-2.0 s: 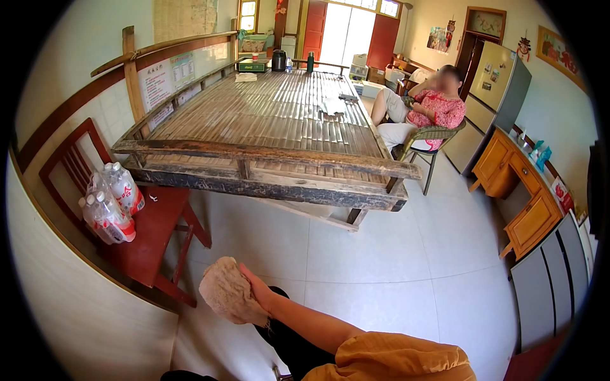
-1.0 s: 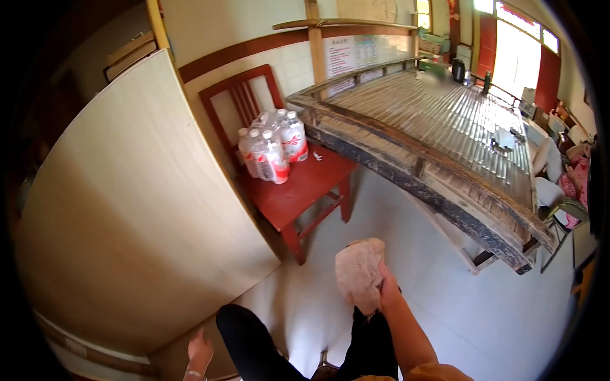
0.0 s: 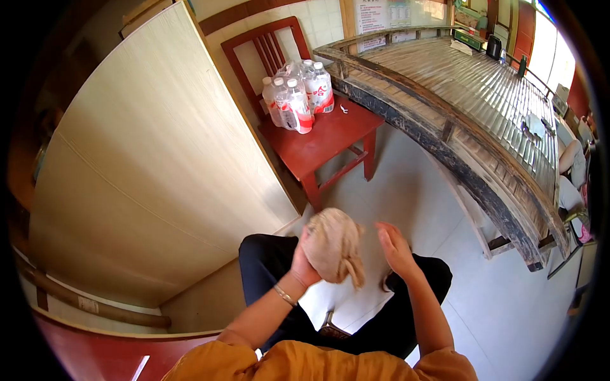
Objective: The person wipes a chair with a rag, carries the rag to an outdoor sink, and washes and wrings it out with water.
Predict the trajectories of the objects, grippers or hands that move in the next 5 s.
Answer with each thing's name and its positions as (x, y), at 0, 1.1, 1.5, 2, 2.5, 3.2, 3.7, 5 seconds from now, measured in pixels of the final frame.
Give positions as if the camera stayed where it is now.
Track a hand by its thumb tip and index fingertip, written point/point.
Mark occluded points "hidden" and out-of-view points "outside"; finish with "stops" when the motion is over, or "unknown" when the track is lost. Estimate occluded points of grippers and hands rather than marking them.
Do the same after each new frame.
beige rag: (335, 245) (336, 124) (341, 112) (342, 141) (361, 112) (333, 143) (286, 136) (272, 130)
left hand: (305, 224)/(336, 220) (342, 133)/(338, 121) (347, 120)/(343, 110) (348, 153)/(347, 141) (366, 117)/(365, 110) (338, 152)/(337, 140) (291, 140)/(281, 131) (283, 132)/(273, 124)
right hand: (381, 232)/(378, 225) (343, 223)/(350, 217) (350, 220)/(357, 216) (348, 213)/(354, 209) (362, 207)/(367, 203) (358, 209)/(363, 204) (361, 211)/(366, 206) (286, 87)/(293, 79)

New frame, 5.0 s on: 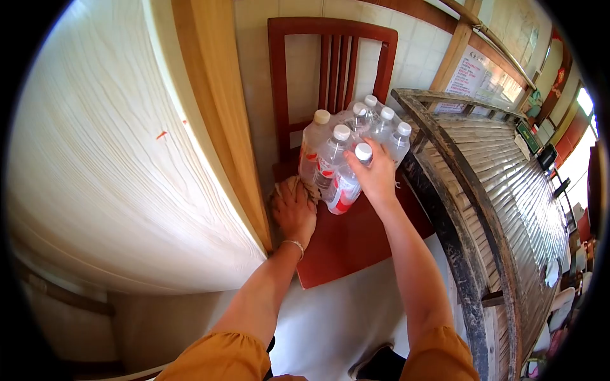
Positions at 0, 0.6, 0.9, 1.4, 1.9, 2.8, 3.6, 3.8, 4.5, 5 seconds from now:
beige rag: (294, 192) (297, 191) (299, 190) (294, 162) (296, 170) (322, 145) (317, 177) (305, 204) (312, 240) (323, 249)
shrink-wrapped pack of water bottles: (351, 155) (380, 178) (394, 204) (395, 200) (393, 200) (395, 201) (392, 199) (392, 200) (381, 190) (352, 166)
left hand: (309, 202)/(299, 184) (309, 201)/(298, 184) (308, 201)/(298, 184) (307, 163)/(278, 153) (314, 174)/(298, 154) (342, 146)/(333, 131) (347, 191)/(346, 174) (335, 218)/(333, 200) (324, 261)/(324, 244) (327, 268)/(333, 251)
right hand: (349, 155)/(365, 142) (413, 202)/(424, 188) (430, 241)/(440, 228) (425, 237)/(438, 222) (422, 236)/(437, 221) (430, 243)/(446, 227) (425, 238)/(441, 216) (416, 244)/(441, 216) (391, 230)/(412, 195) (343, 187)/(376, 165)

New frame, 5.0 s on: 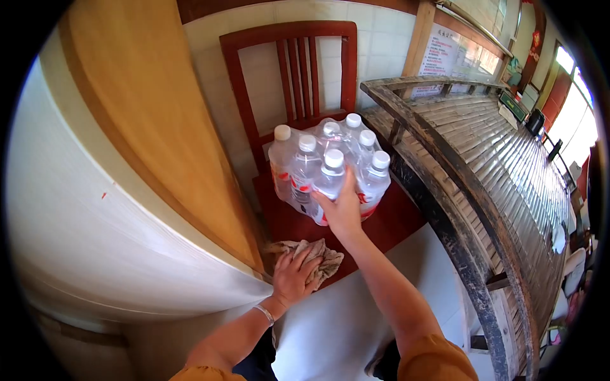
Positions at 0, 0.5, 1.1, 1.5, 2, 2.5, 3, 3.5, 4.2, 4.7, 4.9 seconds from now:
beige rag: (310, 258) (314, 259) (389, 211) (399, 165) (375, 164) (388, 202) (382, 245) (364, 273) (375, 253) (362, 261) (341, 274)
shrink-wrapped pack of water bottles: (329, 170) (319, 157) stops
left hand: (317, 276)/(319, 259) (322, 278)/(325, 259) (395, 225)/(397, 206) (395, 177)/(395, 159) (381, 175)/(375, 161) (384, 213)/(386, 198) (381, 239)/(378, 223) (359, 284)/(359, 271) (374, 256)/(376, 240) (357, 269)/(366, 252) (334, 286)/(343, 268)
right hand: (318, 194)/(349, 166) (311, 203)/(336, 168) (403, 307)/(409, 294) (408, 310)/(412, 302) (402, 316)/(405, 309) (397, 320)/(400, 320) (392, 335)/(394, 333) (387, 330)/(390, 328) (379, 334)/(384, 330) (383, 327)/(387, 326) (383, 326)/(386, 326)

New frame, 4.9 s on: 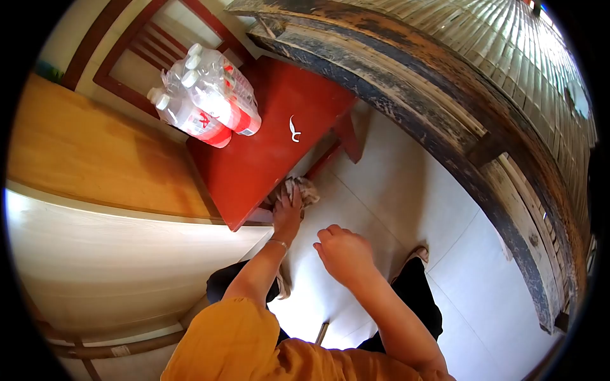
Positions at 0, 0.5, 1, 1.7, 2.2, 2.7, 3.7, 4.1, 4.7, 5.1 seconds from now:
beige rag: (298, 191) (320, 168) (329, 157) (300, 196) (268, 289) (194, 306) (226, 204) (248, 193) (242, 193) (231, 195)
left hand: (297, 208)/(296, 185) (319, 176)/(316, 155) (328, 166)/(329, 142) (298, 214)/(301, 191) (236, 274)/(254, 265) (170, 301)/(179, 291) (208, 197)/(225, 186) (228, 186)/(247, 176) (222, 186)/(242, 178) (213, 190)/(231, 181)
right hand: (320, 246)/(327, 245) (330, 250)/(337, 247) (329, 248)/(335, 242) (329, 249)/(333, 239) (347, 247)/(353, 239) (358, 290)/(362, 284) (142, 112)/(139, 93) (160, 109)/(159, 83) (171, 95)/(166, 78) (173, 98)/(167, 74)

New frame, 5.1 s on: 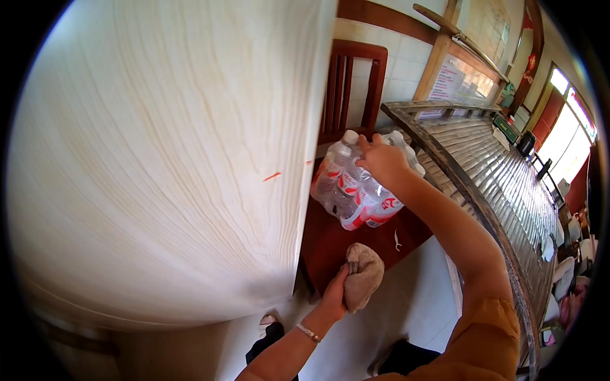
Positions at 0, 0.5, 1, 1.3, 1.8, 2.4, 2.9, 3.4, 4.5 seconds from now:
beige rag: (363, 275) (361, 276) (357, 259) (346, 202) (303, 136) (308, 138) (301, 139) (305, 137) (319, 136)
shrink-wrapped pack of water bottles: (364, 181) (379, 186) stops
left hand: (347, 265)/(361, 263) (345, 264)/(361, 263) (329, 252)/(357, 243) (334, 208)/(329, 187) (317, 138)/(310, 120) (319, 150)/(313, 145) (313, 152)/(313, 131) (310, 148)/(314, 142) (326, 125)/(319, 127)
right hand: (359, 164)/(363, 137) (386, 178)/(385, 149) (446, 180)/(449, 156) (465, 210)/(478, 181) (466, 211)/(479, 181) (470, 214)/(477, 181) (474, 210)/(477, 180) stops

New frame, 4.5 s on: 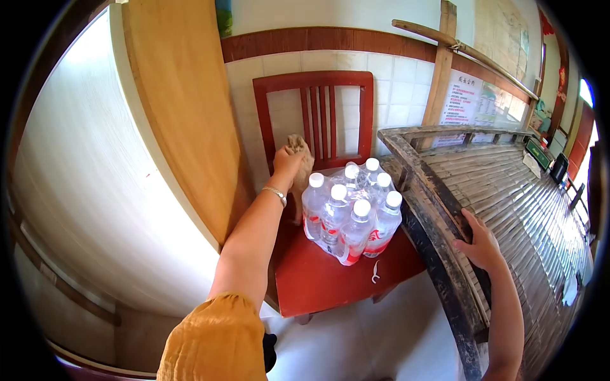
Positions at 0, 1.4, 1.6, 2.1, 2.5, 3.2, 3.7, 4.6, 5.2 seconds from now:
beige rag: (299, 162) (355, 154) (355, 154) (354, 155) (356, 155) (342, 153) (280, 80) (357, 70) (285, 85)
left hand: (305, 152)/(300, 153) (350, 172)/(353, 165) (351, 168)/(353, 160) (355, 167)/(352, 165) (353, 165)/(357, 160) (345, 150)/(351, 144) (279, 67)/(277, 57) (358, 83)/(372, 74) (288, 87)/(292, 70)

